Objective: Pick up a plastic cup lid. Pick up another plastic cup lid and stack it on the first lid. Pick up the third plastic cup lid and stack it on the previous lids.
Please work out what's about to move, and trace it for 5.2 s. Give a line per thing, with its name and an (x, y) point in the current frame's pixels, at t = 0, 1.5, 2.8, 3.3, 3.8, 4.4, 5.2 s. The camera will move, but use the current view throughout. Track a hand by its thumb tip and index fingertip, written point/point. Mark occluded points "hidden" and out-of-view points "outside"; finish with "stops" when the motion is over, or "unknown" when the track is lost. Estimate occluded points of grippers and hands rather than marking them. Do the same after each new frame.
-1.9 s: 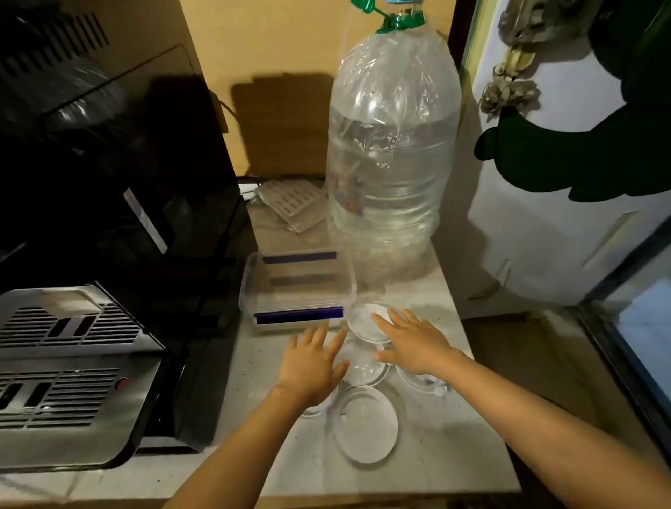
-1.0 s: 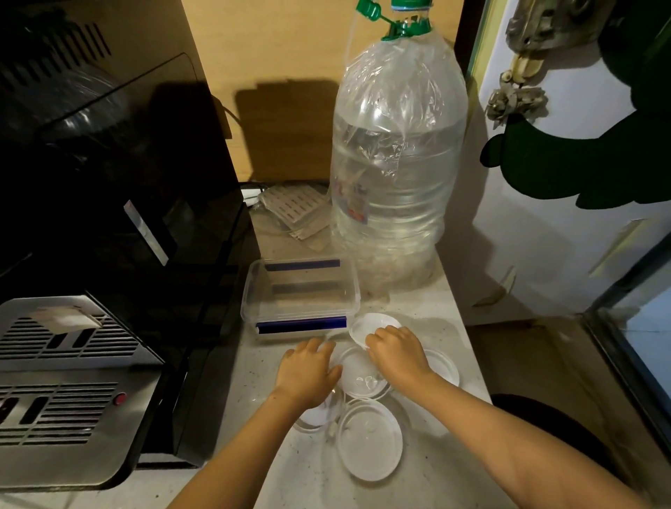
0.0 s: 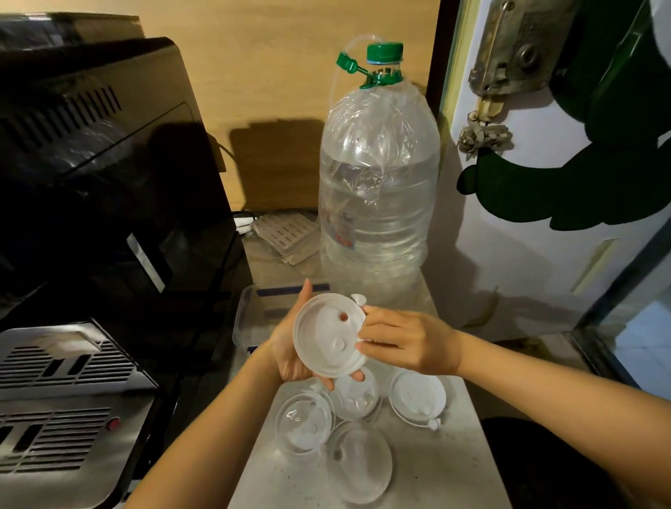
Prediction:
white plastic cup lid: (330, 335) (329, 364) (311, 297) (308, 311) (272, 357) (261, 376) (267, 370)
white plastic cup lid: (417, 397) (416, 402) (333, 298) (324, 311) (286, 353) (274, 373) (280, 367)
white plastic cup lid: (353, 395) (353, 395) (353, 395) (353, 395) (353, 395) (352, 397) (349, 369)
left hand: (319, 281)/(375, 312) (325, 355)/(348, 338) (333, 317)/(339, 266) (330, 328)/(333, 277) (282, 361)/(300, 335) (271, 384)/(284, 348) (272, 370)/(298, 351)
right hand: (360, 336)/(360, 335) (452, 413)/(380, 373) (312, 294)/(325, 266) (302, 308)/(317, 280) (345, 403)/(355, 352) (336, 428)/(335, 369) (358, 400)/(338, 338)

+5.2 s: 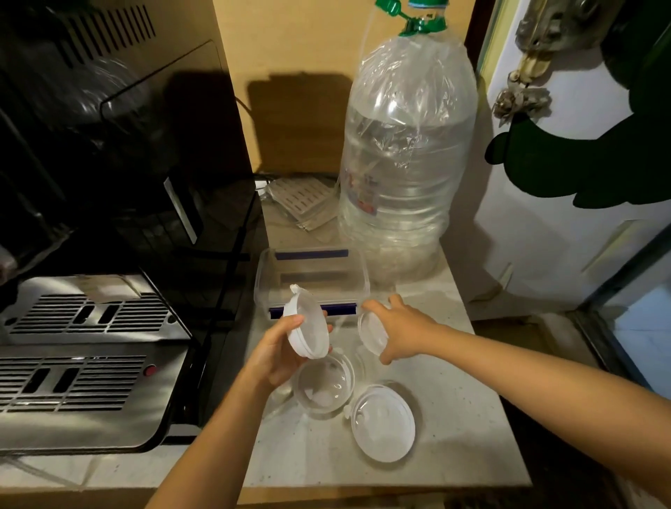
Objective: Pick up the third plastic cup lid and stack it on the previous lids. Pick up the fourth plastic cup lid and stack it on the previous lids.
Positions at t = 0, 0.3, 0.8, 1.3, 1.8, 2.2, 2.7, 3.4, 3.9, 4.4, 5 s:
white plastic cup lid: (299, 326) (315, 313) (331, 302) (330, 312) (318, 315) (321, 331) (321, 341) (276, 367) (249, 397) (255, 380) (311, 348)
white plastic cup lid: (311, 323) (326, 309) hidden hidden hidden hidden hidden hidden hidden hidden hidden
white plastic cup lid: (373, 331) (371, 285) (356, 294) (354, 305) (339, 307) (340, 325) (342, 336) (296, 361) (267, 387) (275, 371) hidden
clear plastic cup lid: (323, 382) (323, 382) (323, 382) (323, 382) (323, 382) (323, 382) (323, 382) (323, 382) (313, 387) (328, 351) (339, 331)
left hand: (308, 325)/(326, 310) (320, 296)/(339, 288) (348, 263)/(378, 270) (356, 283)/(382, 280) (334, 300)/(355, 288) (340, 330)/(362, 318) (342, 340)/(363, 323) (291, 365)/(306, 331) (267, 398)/(281, 364) (270, 372)/(284, 347) (323, 325)/(349, 310)
right hand: (381, 361)/(361, 301) (382, 319)/(345, 265) (366, 292)/(336, 313) (358, 302)/(333, 323) (381, 296)/(337, 285) (333, 355)/(338, 274) (318, 354)/(325, 293) (340, 394)/(326, 330) (290, 413)/(316, 359) (316, 383)/(319, 326) (344, 371)/(305, 285)

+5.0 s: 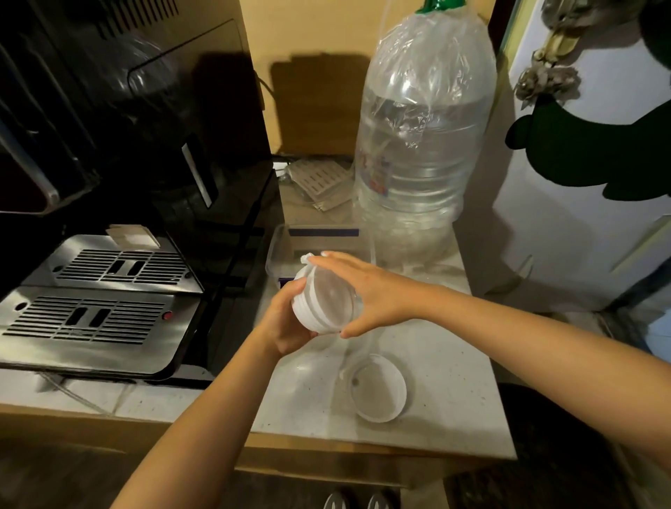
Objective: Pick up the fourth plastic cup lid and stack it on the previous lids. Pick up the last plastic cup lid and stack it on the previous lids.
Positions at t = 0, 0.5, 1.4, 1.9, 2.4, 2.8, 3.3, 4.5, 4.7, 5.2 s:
white plastic cup lid: (306, 305) (305, 301) (294, 351) (296, 346) (310, 306) (312, 285) (317, 265) (314, 207) stops
clear plastic cup lid: (334, 295) (329, 291) (312, 346) (316, 341) hidden hidden hidden hidden hidden hidden
white plastic cup lid: (376, 388) (376, 388) (369, 392) (372, 372) (354, 306) (343, 282) (347, 263) (340, 206) (339, 203) (339, 214)
left hand: (316, 283)/(345, 277) (322, 283)/(346, 274) (307, 348)/(327, 333) (309, 342)/(328, 326) (329, 298)/(356, 288) (330, 283)/(354, 266) (338, 263)/(359, 250) (304, 184)/(346, 191) (318, 196)/(345, 196) (316, 199)/(319, 196)
right hand: (337, 332)/(306, 251) (334, 325)/(302, 245) (369, 424)/(349, 347) (367, 400)/(359, 328) (336, 323)/(346, 271) (325, 296)/(334, 249) (327, 283)/(338, 226) (325, 220)/(331, 181) (327, 210)/(328, 181) (330, 225)/(341, 161)

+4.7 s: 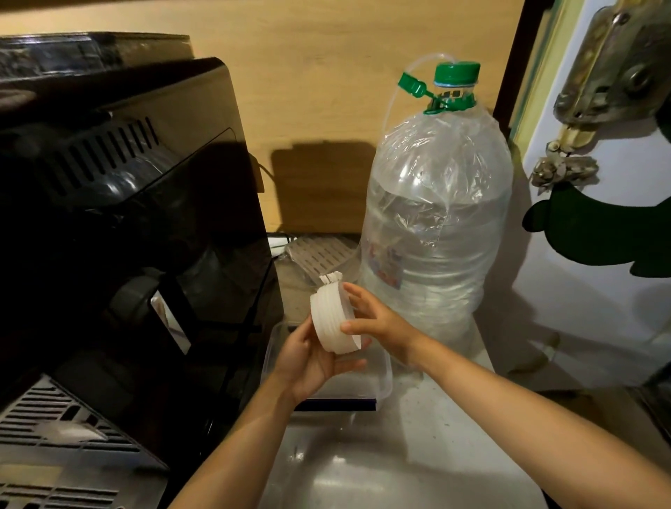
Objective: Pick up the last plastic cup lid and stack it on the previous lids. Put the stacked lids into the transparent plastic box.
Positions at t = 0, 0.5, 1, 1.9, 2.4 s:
white plastic cup lid: (320, 320) (321, 317) (330, 335) (330, 361) (334, 363)
left hand: (323, 309)/(355, 306) (321, 308)/(323, 299) (325, 338)/(321, 320) (323, 368)/(322, 347) (323, 343)/(319, 332)
right hand: (335, 333)/(334, 286) (338, 342)/(348, 265) (340, 372)/(336, 310) (348, 377)/(349, 338) (356, 361)/(352, 337)

